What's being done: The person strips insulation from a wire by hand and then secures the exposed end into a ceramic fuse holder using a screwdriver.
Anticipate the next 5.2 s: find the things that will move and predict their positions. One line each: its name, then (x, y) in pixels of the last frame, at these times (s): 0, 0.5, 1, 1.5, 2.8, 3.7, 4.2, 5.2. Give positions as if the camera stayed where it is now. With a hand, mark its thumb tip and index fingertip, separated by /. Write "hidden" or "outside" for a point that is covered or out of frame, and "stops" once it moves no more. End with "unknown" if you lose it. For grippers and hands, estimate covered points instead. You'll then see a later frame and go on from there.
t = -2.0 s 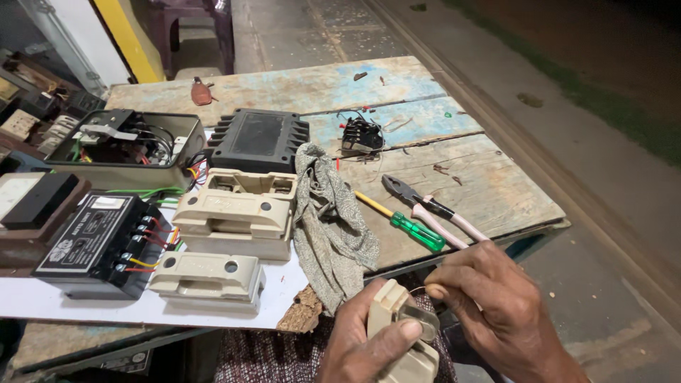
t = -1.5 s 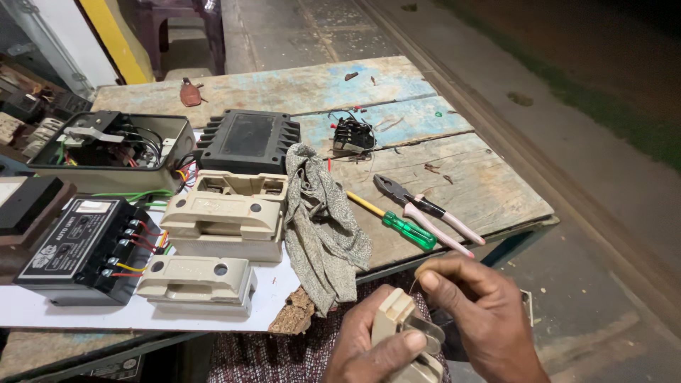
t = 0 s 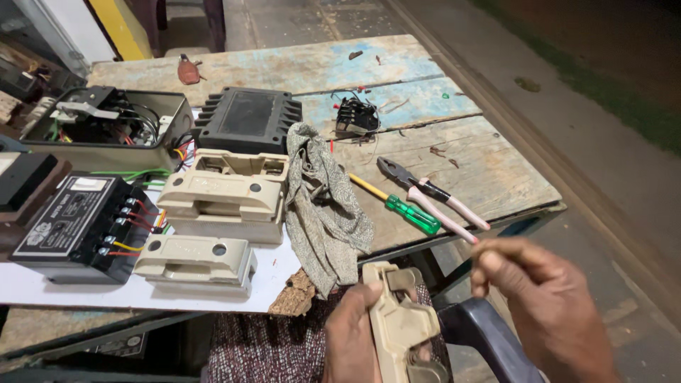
beige ceramic fuse carrier with metal prongs: (402, 328) (385, 318) (393, 310) (388, 306) (382, 309) (395, 304) (402, 306) (406, 303)
thin bare copper wire: (472, 255) (426, 336) (419, 330) (431, 330) (429, 322) (414, 335) (418, 333) (421, 330)
left hand: (371, 284)/(405, 278) (350, 273)/(387, 263) (362, 281)/(388, 257) (361, 278)/(391, 262) (360, 287)/(385, 267) (374, 283)/(394, 260) (390, 316)/(392, 264) (396, 321)/(407, 265)
right hand: (491, 265)/(473, 258) (439, 339)/(428, 328) (435, 334)/(428, 322) (450, 325)/(443, 326) (451, 332)/(440, 316) (433, 344)/(426, 326) (437, 339)/(430, 321) (438, 336)/(432, 325)

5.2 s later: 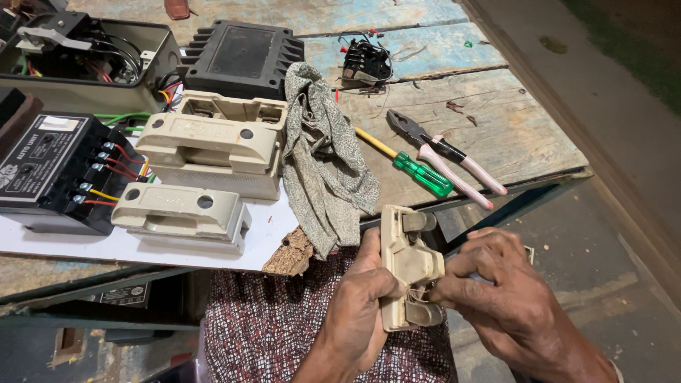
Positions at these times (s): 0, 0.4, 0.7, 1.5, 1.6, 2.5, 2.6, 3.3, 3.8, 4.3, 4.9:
beige ceramic fuse carrier with metal prongs: (409, 267) (408, 267) (406, 266) (403, 263) (402, 263) (400, 261) (400, 260) (398, 257) (413, 223) (392, 213) (397, 214)
thin bare copper wire: (424, 296) (422, 294) (420, 293) (422, 292) (421, 292) (417, 289) (417, 288) (419, 282) (443, 293) (419, 257) (409, 250)
left hand: (397, 286)/(412, 228) (401, 289)/(406, 219) (405, 292)/(393, 213) (398, 292)/(389, 209) (396, 293)/(392, 209) (386, 287)/(392, 206) (386, 286)/(383, 205) (390, 283)/(394, 217) (387, 268)/(378, 157) (379, 251)/(379, 170) (382, 242)/(391, 169)
right hand: (441, 303)/(436, 291) (449, 296)/(430, 291) (447, 296)/(431, 289) (434, 298)/(435, 279) (432, 298)/(433, 281) (430, 297)/(428, 284) (428, 296)/(427, 281) (430, 291)/(427, 280) (459, 300)/(459, 290) (432, 271)/(430, 258) (418, 260)/(421, 244)

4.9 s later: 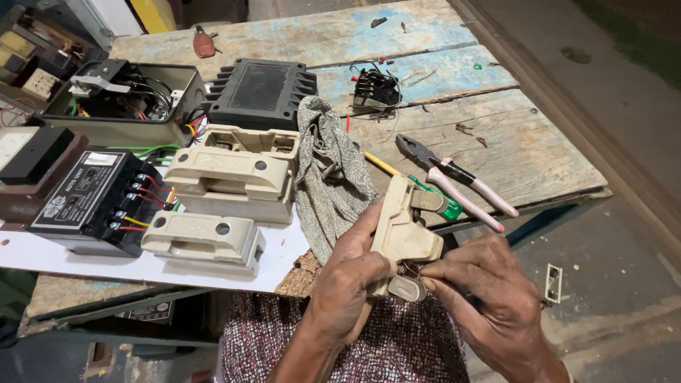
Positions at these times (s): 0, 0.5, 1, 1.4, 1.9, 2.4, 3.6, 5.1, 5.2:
beige ceramic fuse carrier with metal prongs: (404, 238) (407, 239) (404, 240) (406, 241) (403, 241) (400, 242) (394, 243) stops
left hand: (389, 266)/(399, 193) (390, 269)/(395, 190) (389, 271)/(395, 190) (391, 271)/(396, 194) (397, 275)/(395, 190) (396, 277)/(395, 192) (390, 281)/(378, 188) (382, 280)/(378, 189) (384, 278)/(376, 190)
right hand: (427, 283)/(429, 267) (431, 284)/(425, 266) (434, 285)/(424, 270) (444, 288)/(423, 269) (433, 287)/(419, 270) (429, 287)/(417, 270) (420, 284)/(417, 274) (416, 277)/(411, 278) (413, 277)/(416, 278)

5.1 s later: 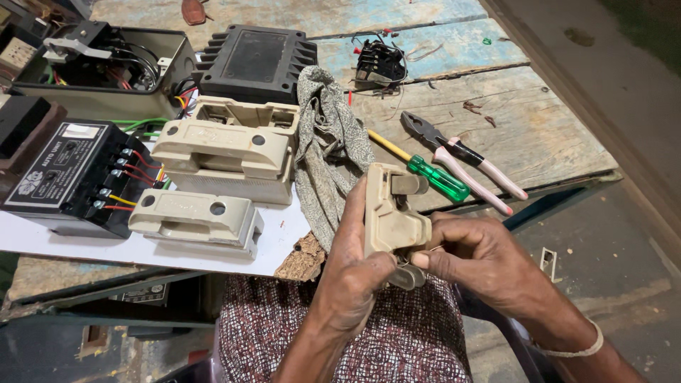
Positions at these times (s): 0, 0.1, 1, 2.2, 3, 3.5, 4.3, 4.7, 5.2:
beige ceramic fuse carrier with metal prongs: (395, 226) (395, 226) (387, 227) (372, 226) (375, 230) (377, 234) (370, 240) (377, 248) (377, 255)
thin bare copper wire: (421, 252) (423, 251) (420, 246) (402, 241) (404, 244) (409, 249) (413, 260) (419, 256) (419, 257)
left hand: (388, 265)/(384, 168) (389, 263)/(382, 169) (385, 261)/(367, 173) (371, 262)/(349, 170) (356, 249)/(356, 180) (357, 239)/(363, 184) (347, 240)/(366, 191) (355, 249)/(374, 194) (364, 250)/(387, 202)
right hand: (421, 262)/(415, 263) (418, 261)/(420, 262) (414, 258)/(422, 260) (399, 249)/(423, 255) (408, 254)/(420, 253) (413, 260)/(423, 264) (420, 272)/(429, 276) (422, 262)/(439, 268) (427, 261)/(428, 271)

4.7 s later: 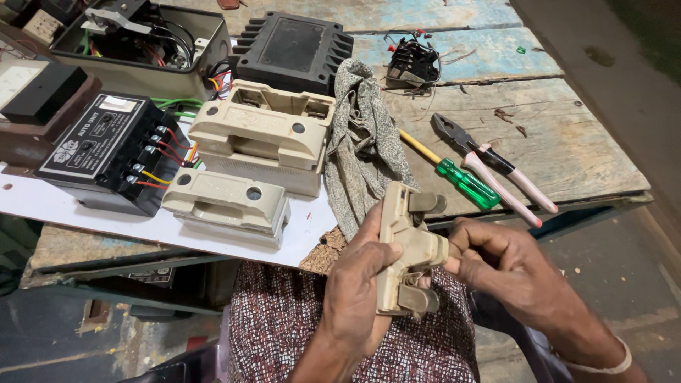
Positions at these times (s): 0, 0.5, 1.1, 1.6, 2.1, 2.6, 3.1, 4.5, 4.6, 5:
beige ceramic fuse carrier with metal prongs: (409, 248) (409, 256) (415, 263) (414, 266) (405, 266) (406, 269) (403, 266) (405, 269) stops
thin bare copper wire: (446, 261) (445, 262) (453, 262) (451, 261) (451, 257) (448, 248) (446, 243) (431, 242) (427, 242) (428, 250)
screwdriver with green handle and yellow shaft: (445, 167) (445, 167) (445, 167) (445, 167) (445, 167) (445, 167) (445, 167) (472, 206) (461, 202) (472, 205)
left hand: (388, 247)/(408, 193) (398, 248)/(421, 203) (412, 258)/(428, 211) (414, 258)/(423, 210) (409, 250)/(408, 202) (412, 247)/(415, 210) (411, 245)/(415, 211) (409, 251)/(413, 205) stops
right hand: (449, 267)/(465, 274) (454, 266)/(452, 276) (459, 266)/(456, 276) (462, 266)/(459, 275) (462, 257)/(466, 261) (460, 238)/(464, 238) (463, 235)/(468, 235) (447, 235)/(428, 242) (444, 234)/(427, 240) (443, 247)/(439, 249)

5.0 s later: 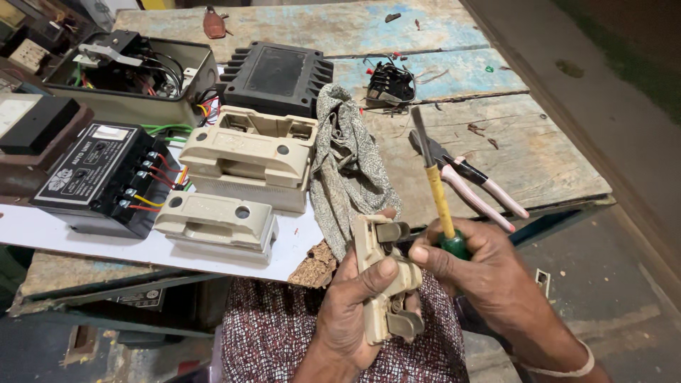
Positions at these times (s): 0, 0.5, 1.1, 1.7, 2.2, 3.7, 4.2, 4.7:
beige ceramic fuse carrier with metal prongs: (387, 278) (386, 277) (394, 279) (395, 289) (385, 285) (350, 267) stops
thin bare copper wire: (408, 256) (424, 264) (415, 260) (396, 260) (396, 267) hidden hidden hidden
screwdriver with green handle and yellow shaft: (444, 213) (471, 220) (461, 216) (428, 209) (437, 208) (507, 327) (507, 324) (500, 320)
left hand: (387, 257)/(391, 214) (386, 253)/(393, 215) (395, 255)/(400, 224) (413, 273)/(398, 230) (394, 259)/(381, 227) (343, 247)/(320, 205) stops
right hand: (420, 254)/(418, 255) (438, 262)/(437, 260) (427, 259)/(429, 254) (402, 255)/(405, 248) (416, 251)/(420, 252) (546, 358)/(544, 318) (553, 336)/(539, 314) (536, 344)/(533, 306)

